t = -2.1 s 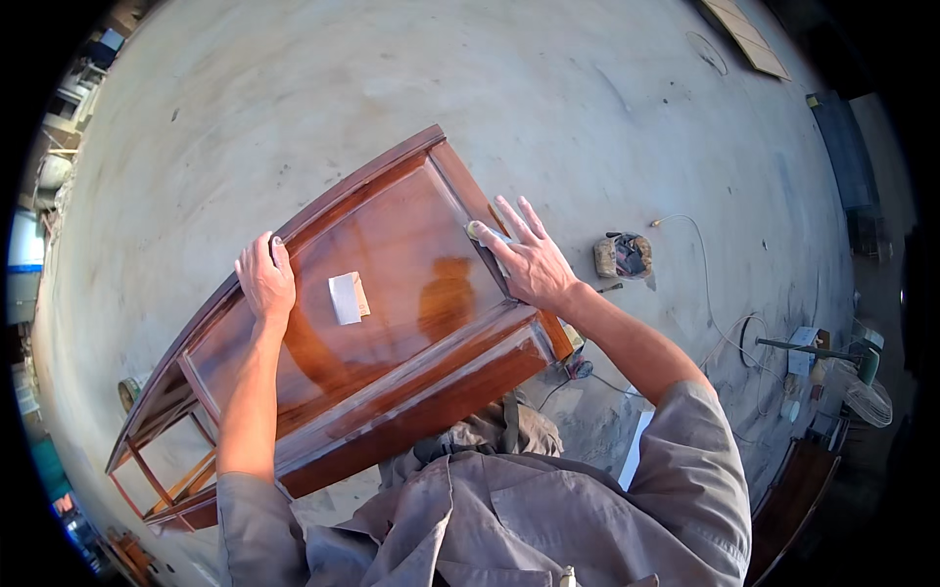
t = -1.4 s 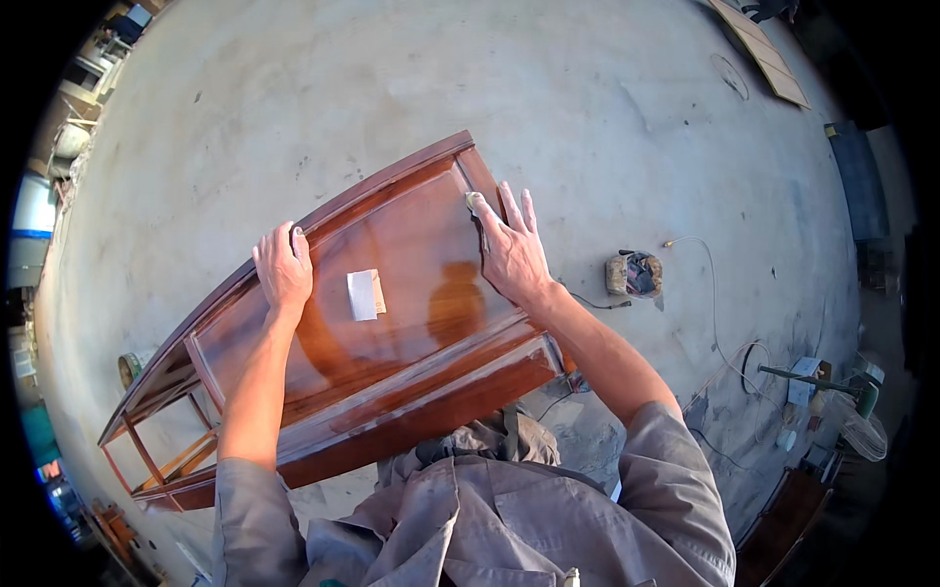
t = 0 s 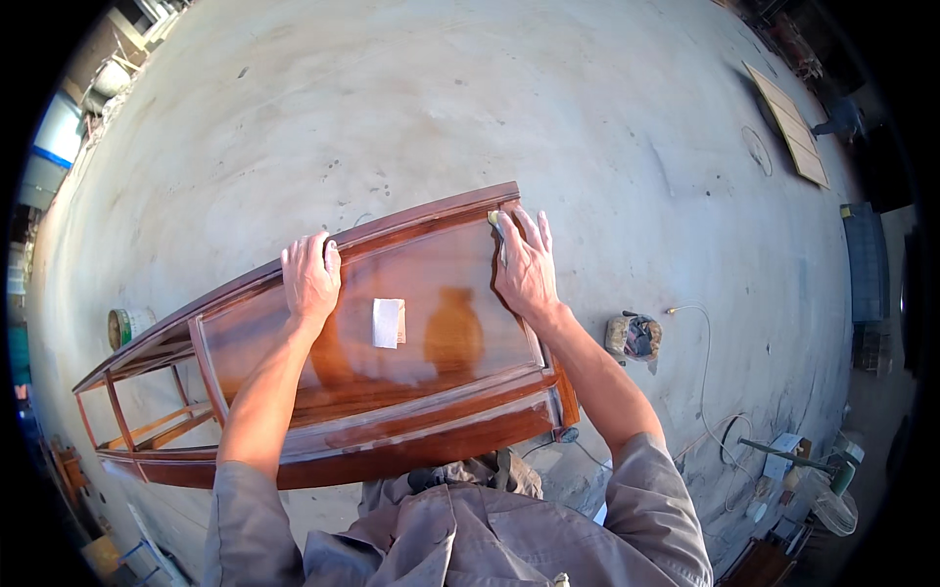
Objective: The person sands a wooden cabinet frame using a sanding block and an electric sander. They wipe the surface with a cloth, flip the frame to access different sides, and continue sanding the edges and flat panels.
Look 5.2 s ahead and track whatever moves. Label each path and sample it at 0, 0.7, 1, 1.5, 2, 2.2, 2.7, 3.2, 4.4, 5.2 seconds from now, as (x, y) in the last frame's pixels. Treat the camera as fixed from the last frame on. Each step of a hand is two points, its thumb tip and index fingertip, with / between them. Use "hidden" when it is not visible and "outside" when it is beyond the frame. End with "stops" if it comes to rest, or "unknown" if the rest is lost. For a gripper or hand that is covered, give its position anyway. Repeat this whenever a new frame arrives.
grey-green folded sandpaper sheet: (496, 223) (459, 231) (446, 237) (509, 206) (519, 203) (505, 215) (549, 189) (532, 194) (411, 224) (246, 291)
left hand: (331, 246)/(325, 236) (335, 249)/(327, 243) (336, 250)/(328, 242) (337, 246)/(329, 241) (338, 247)/(332, 240) (337, 249)/(330, 243) (336, 248)/(329, 244) (336, 248)/(328, 244) (343, 257)/(334, 235) (208, 440)/(214, 446)
right hand: (506, 251)/(499, 214) (474, 246)/(457, 218) (466, 255)/(445, 227) (533, 221)/(506, 198) (541, 213)/(515, 194) (519, 227)/(496, 202) (554, 183)/(555, 144) (531, 183)/(526, 179) (403, 224)/(401, 217) (245, 290)/(241, 284)

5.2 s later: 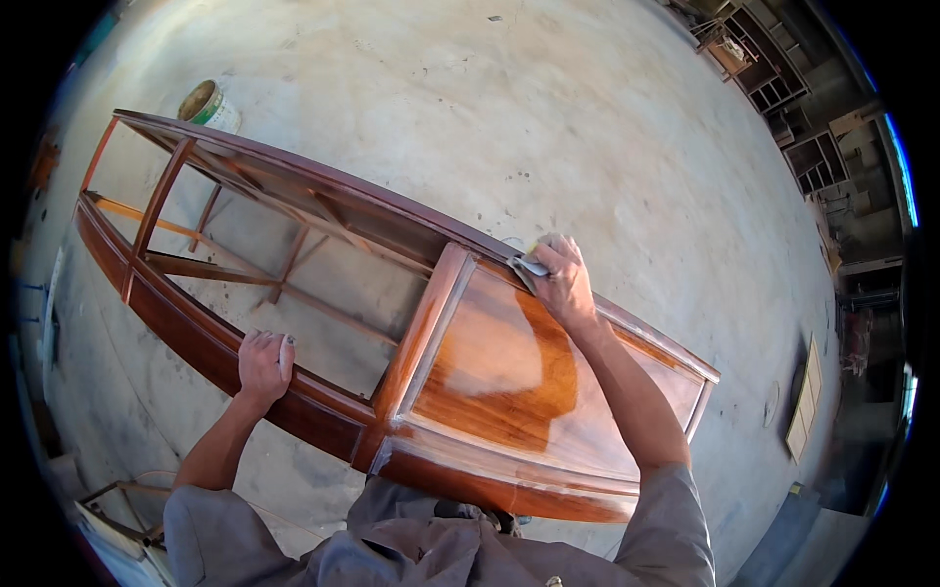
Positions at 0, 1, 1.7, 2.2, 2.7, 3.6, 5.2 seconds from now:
grey-green folded sandpaper sheet: (526, 271) (442, 245) (483, 305) (420, 437) (424, 421) (585, 451) (668, 372)
left hand: (287, 341)/(285, 351) (283, 343)/(283, 353) (288, 338)/(283, 348) (292, 335)/(289, 343) (291, 335)/(287, 342) (588, 424)/(593, 425) (668, 361)/(691, 377)
right hand: (523, 267)/(532, 262) (451, 231)/(444, 221) (474, 267)/(490, 265) (407, 401)/(414, 394) (410, 400)/(420, 398) (601, 454)/(596, 452) (666, 454)/(670, 453)

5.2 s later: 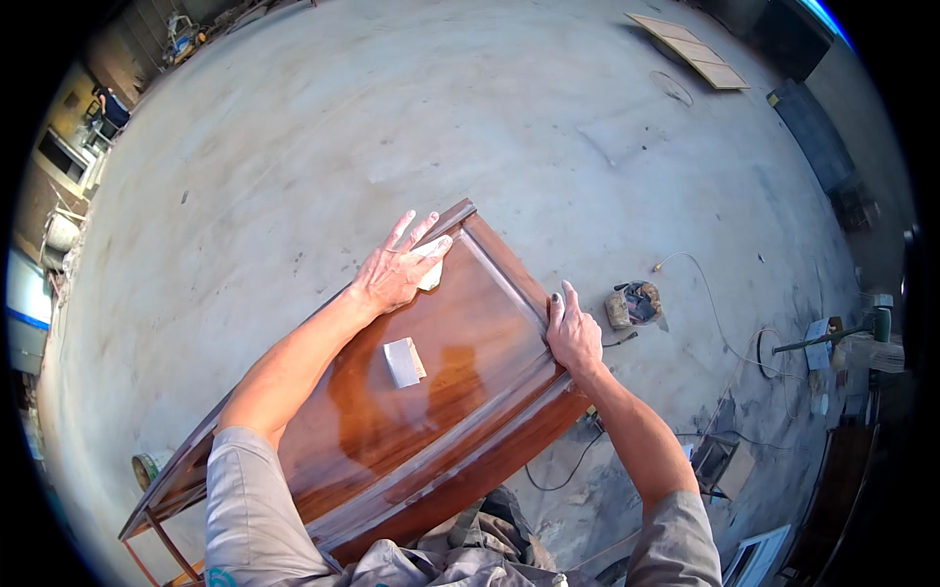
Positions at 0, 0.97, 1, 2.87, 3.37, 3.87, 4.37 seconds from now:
grey-green folded sandpaper sheet: (430, 270) (436, 266) (427, 271) (441, 263) (335, 356) (355, 325) (312, 366)
left hand: (419, 264)/(455, 239) (414, 280)/(438, 247) (409, 284)/(433, 251) (431, 266)/(456, 243) (336, 357)/(356, 326) (352, 330)/(373, 301) (321, 353)/(338, 327)
right hand: (554, 300)/(569, 285) (552, 303)/(566, 285) (554, 304)/(567, 286) (565, 300)/(569, 288) (566, 299)/(570, 288) stops

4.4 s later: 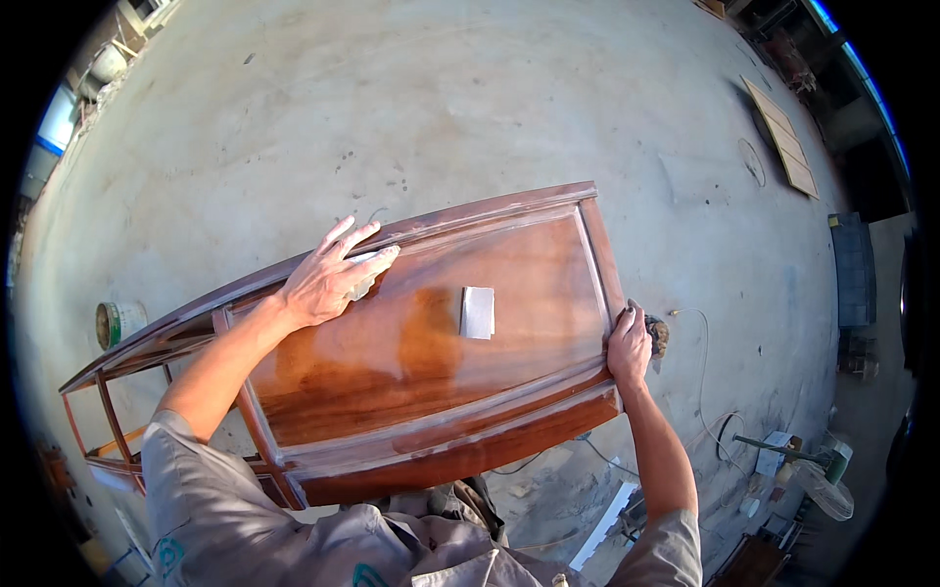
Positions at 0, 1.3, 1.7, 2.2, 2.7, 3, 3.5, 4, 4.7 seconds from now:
grey-green folded sandpaper sheet: (363, 276) (354, 277) (363, 270) (264, 311) (216, 342) (261, 313) (231, 340) (247, 339) (237, 326)
left hand: (377, 265)/(411, 245) (342, 281)/(374, 258) (356, 271)/(393, 257) (275, 306)/(302, 283) (224, 338)/(240, 309) (265, 307)/(292, 284) (232, 334)/(238, 309) (252, 345)/(231, 319) (238, 328)/(242, 304)
right hand: (630, 310)/(632, 302) (633, 305)/(630, 298) (637, 305)/(631, 302) (638, 307)/(631, 311) (639, 306)/(632, 304) (642, 304)/(634, 310) (641, 298)/(631, 311) stops

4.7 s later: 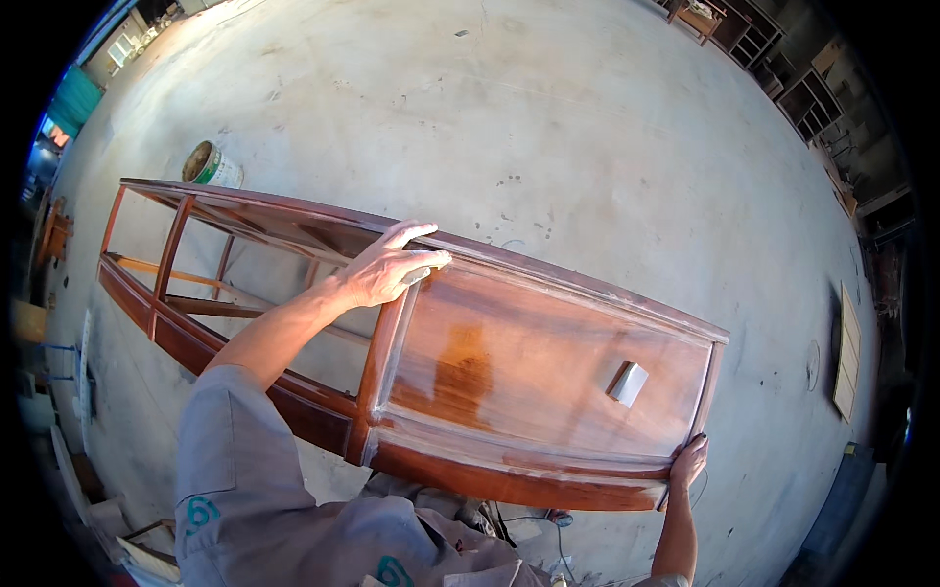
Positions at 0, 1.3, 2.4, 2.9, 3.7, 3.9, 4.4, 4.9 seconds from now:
grey-green folded sandpaper sheet: (419, 271) (405, 276) (387, 255) (346, 243) (397, 291) (452, 243) (445, 245) (394, 234)
left hand: (415, 273)/(441, 258) (407, 278)/(428, 253) (397, 264)/(399, 226) (361, 249)/(327, 222) (277, 346)/(252, 308) (226, 323)/(222, 305) (220, 325)/(221, 314) (221, 326)/(222, 322)
right hand: (705, 438)/(690, 446) (705, 440)/(687, 450) (707, 437)/(688, 447) (711, 428)/(698, 435) (405, 299)/(401, 290) (444, 232)/(451, 222) (437, 233)/(438, 222) (389, 221)/(390, 215)

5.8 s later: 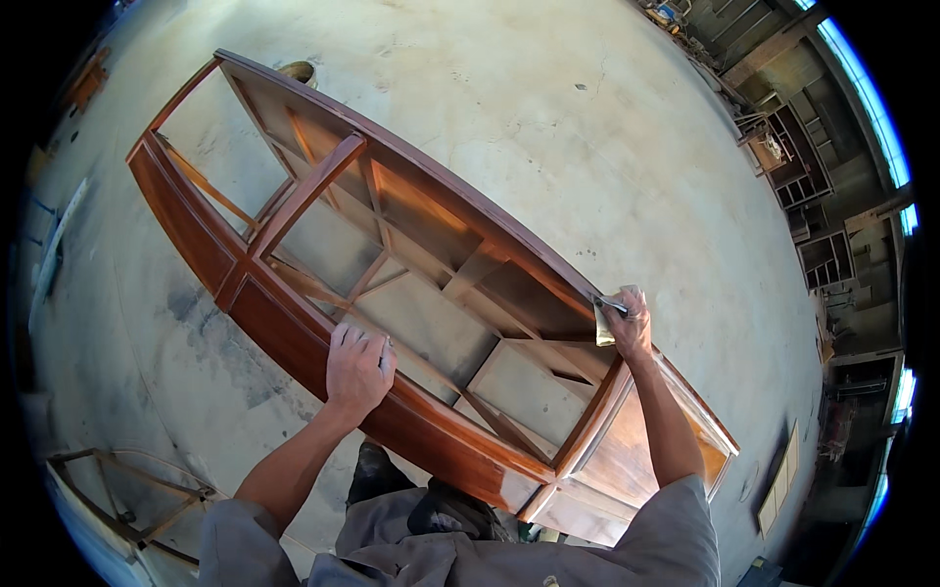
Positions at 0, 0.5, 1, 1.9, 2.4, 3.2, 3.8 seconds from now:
grey-green folded sandpaper sheet: (607, 318) (580, 290) (455, 191) (389, 137) (491, 223) (632, 352) (398, 150)
left hand: (386, 343)/(382, 342) (271, 242)/(266, 217) (289, 233)/(278, 235) (291, 235)/(283, 236) (272, 234)/(270, 233) (264, 234)/(262, 233) (289, 242)/(281, 244)
right hand: (595, 297)/(598, 292) (565, 268)/(570, 265) (453, 179)/(461, 177) (390, 127)/(399, 123) (507, 222)/(514, 219) (629, 344)/(633, 336) (390, 141)/(400, 132)

